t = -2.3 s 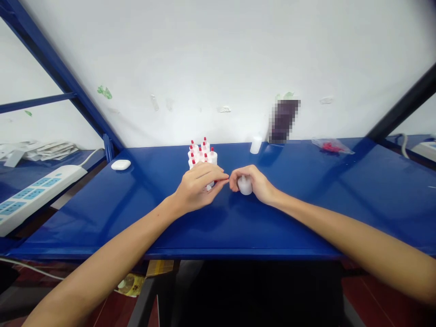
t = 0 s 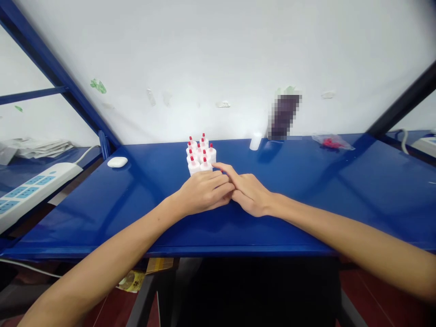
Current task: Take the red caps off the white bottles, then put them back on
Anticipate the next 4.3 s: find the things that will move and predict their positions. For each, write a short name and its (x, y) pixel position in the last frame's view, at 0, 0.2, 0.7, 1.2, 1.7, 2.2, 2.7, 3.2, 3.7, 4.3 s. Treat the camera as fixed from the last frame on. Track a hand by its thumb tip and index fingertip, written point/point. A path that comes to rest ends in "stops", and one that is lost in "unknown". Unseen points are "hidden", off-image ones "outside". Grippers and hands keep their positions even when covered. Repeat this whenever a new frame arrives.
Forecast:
white plastic bottle: hidden hidden (224, 178) (209, 174) stops
white plastic bottle: (255, 141) (255, 141) (255, 141) (255, 141) (252, 147) (245, 167) (243, 172) (257, 162) (262, 158) (247, 164)
small red cap: hidden hidden (214, 172) (205, 160) stops
left hand: (234, 193)/(231, 191) (233, 192)/(230, 191) (217, 177)/(214, 180) (206, 166)/(196, 177) (206, 168)/(196, 175) (220, 178)/(219, 175) (243, 216)/(229, 220) (232, 169)/(228, 173) (232, 166)/(230, 166) (251, 233)/(242, 233)
right hand: (232, 193)/(213, 167) (232, 192)/(215, 164) (238, 159)/(231, 142) unknown

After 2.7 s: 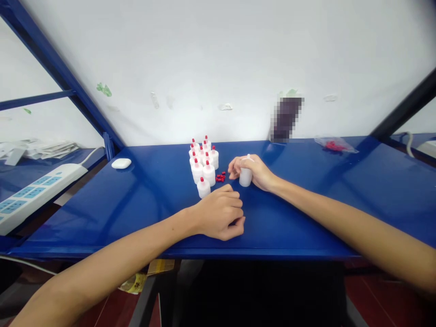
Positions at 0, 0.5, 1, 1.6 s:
white plastic bottle: (246, 175) (260, 165) (266, 161) (252, 167)
left hand: (246, 219)/(231, 223) (234, 172)/(230, 175) (235, 168)/(232, 168) (253, 236)/(245, 236)
right hand: (237, 167)/(239, 174) (250, 155)/(254, 164) (249, 154)/(256, 163) (228, 171)/(236, 174)

